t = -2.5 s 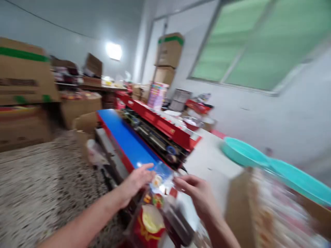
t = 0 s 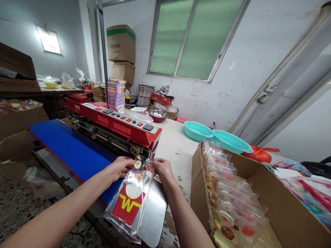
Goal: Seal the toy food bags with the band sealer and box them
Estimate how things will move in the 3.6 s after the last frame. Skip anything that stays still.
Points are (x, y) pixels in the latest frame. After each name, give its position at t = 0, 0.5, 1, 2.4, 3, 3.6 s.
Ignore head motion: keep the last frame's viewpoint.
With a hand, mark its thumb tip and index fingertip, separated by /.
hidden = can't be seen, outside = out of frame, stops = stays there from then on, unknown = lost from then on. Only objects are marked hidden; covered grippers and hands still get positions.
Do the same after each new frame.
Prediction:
clear bag of toy food with red fries carton: (235, 226) (235, 226) (234, 231) (133, 223) (131, 220) (131, 220)
right hand: (150, 161)/(154, 160) (167, 186)/(170, 180) (257, 222)/(266, 228) (161, 179)/(161, 186) (157, 179)/(156, 185) (157, 179)/(155, 182)

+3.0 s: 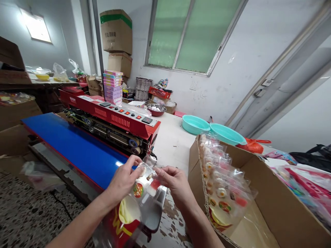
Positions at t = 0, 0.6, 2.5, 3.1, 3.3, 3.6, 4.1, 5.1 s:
clear bag of toy food with red fries carton: (132, 205) (133, 205) hidden hidden (29, 122) (29, 122) hidden hidden
clear bag of toy food with red fries carton: (227, 209) (227, 209) (232, 208) (229, 218) (181, 221) (144, 223) (135, 206) (113, 170)
left hand: (144, 167)/(142, 165) (146, 168)/(142, 155) (137, 159)/(135, 154) (183, 187)/(176, 162) (172, 190)/(172, 179) (152, 168)/(153, 165) (145, 157)/(143, 158) (119, 147)/(116, 144)
right hand: (157, 168)/(156, 173) (157, 168)/(155, 171) (244, 199)/(251, 198) (245, 157)/(248, 161) (195, 162)/(198, 167) (165, 167)/(169, 171) (154, 165)/(158, 168) (163, 174)/(167, 167)

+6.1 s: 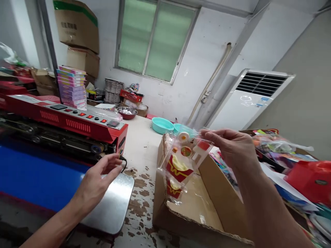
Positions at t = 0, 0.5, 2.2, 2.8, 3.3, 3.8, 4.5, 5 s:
clear bag of toy food with red fries carton: (184, 157) (110, 208) (93, 193) (50, 184) hidden hidden hidden hidden
clear bag of toy food with red fries carton: (175, 187) (175, 187) (175, 187) (175, 187) (176, 179) (177, 179) (156, 170) (98, 196)
left hand: (122, 166)/(119, 155) (116, 155)/(114, 159) (103, 158)/(101, 161) (66, 153)/(59, 152) (84, 159)/(82, 154) (97, 173)/(95, 171) (140, 176)/(134, 149) (119, 178)/(119, 172)
right hand: (203, 135)/(204, 135) (126, 163)/(129, 165) (115, 157)/(121, 155) (120, 164)/(123, 165) (187, 168)/(188, 160) (184, 166)/(184, 164) (177, 145)/(177, 143) (131, 154)/(131, 154)

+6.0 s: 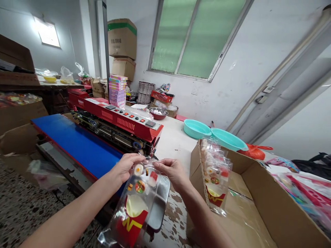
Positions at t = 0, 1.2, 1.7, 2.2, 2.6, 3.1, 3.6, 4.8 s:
clear bag of toy food with red fries carton: (133, 205) (107, 167) (95, 139) (95, 139) (95, 139) hidden hidden hidden
clear bag of toy food with red fries carton: (216, 186) (216, 186) (216, 182) (252, 165) (177, 185) (157, 203) (152, 201) (136, 192)
left hand: (146, 157)/(145, 158) (117, 143)/(112, 141) (135, 158)/(133, 154) (152, 164)/(150, 162) (168, 157)/(171, 152) (154, 169)/(152, 167) (152, 168)/(149, 162) (144, 155)/(141, 157)
right hand: (155, 163)/(155, 166) (172, 172)/(173, 168) (227, 172)/(230, 169) (296, 145)/(295, 143) (204, 155)/(204, 156) (171, 157)/(170, 159) (164, 159)/(165, 162) (157, 161)/(162, 160)

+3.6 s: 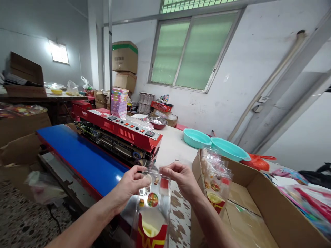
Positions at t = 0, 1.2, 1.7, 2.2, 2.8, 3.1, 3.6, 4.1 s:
clear bag of toy food with red fries carton: (152, 214) (136, 205) (122, 188) (101, 155) (101, 155) (101, 155) hidden hidden
clear bag of toy food with red fries carton: (216, 193) (216, 193) (216, 193) (222, 190) (236, 177) (197, 186) (145, 200) (144, 197)
left hand: (152, 179)/(149, 173) (144, 166)/(142, 168) (132, 162)/(126, 160) (124, 159)/(120, 152) (150, 180)/(148, 179) (187, 200)/(180, 165) (146, 198)/(150, 184) (146, 199)/(146, 185)
right hand: (164, 169)/(165, 172) (157, 172)/(162, 171) (152, 160)/(155, 163) (226, 182)/(228, 165) (255, 162)/(256, 164) (226, 151)/(226, 156) (175, 160)/(176, 170) (168, 168)/(171, 174)

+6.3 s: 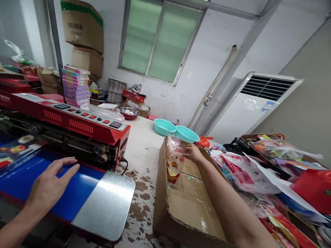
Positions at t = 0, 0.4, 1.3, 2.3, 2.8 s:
clear bag of toy food with red fries carton: hidden (182, 151) (96, 211) (52, 178) (18, 140)
left hand: (77, 164)/(76, 161) (109, 160)/(107, 154) (109, 155)/(106, 163) (58, 148)/(49, 145) unknown

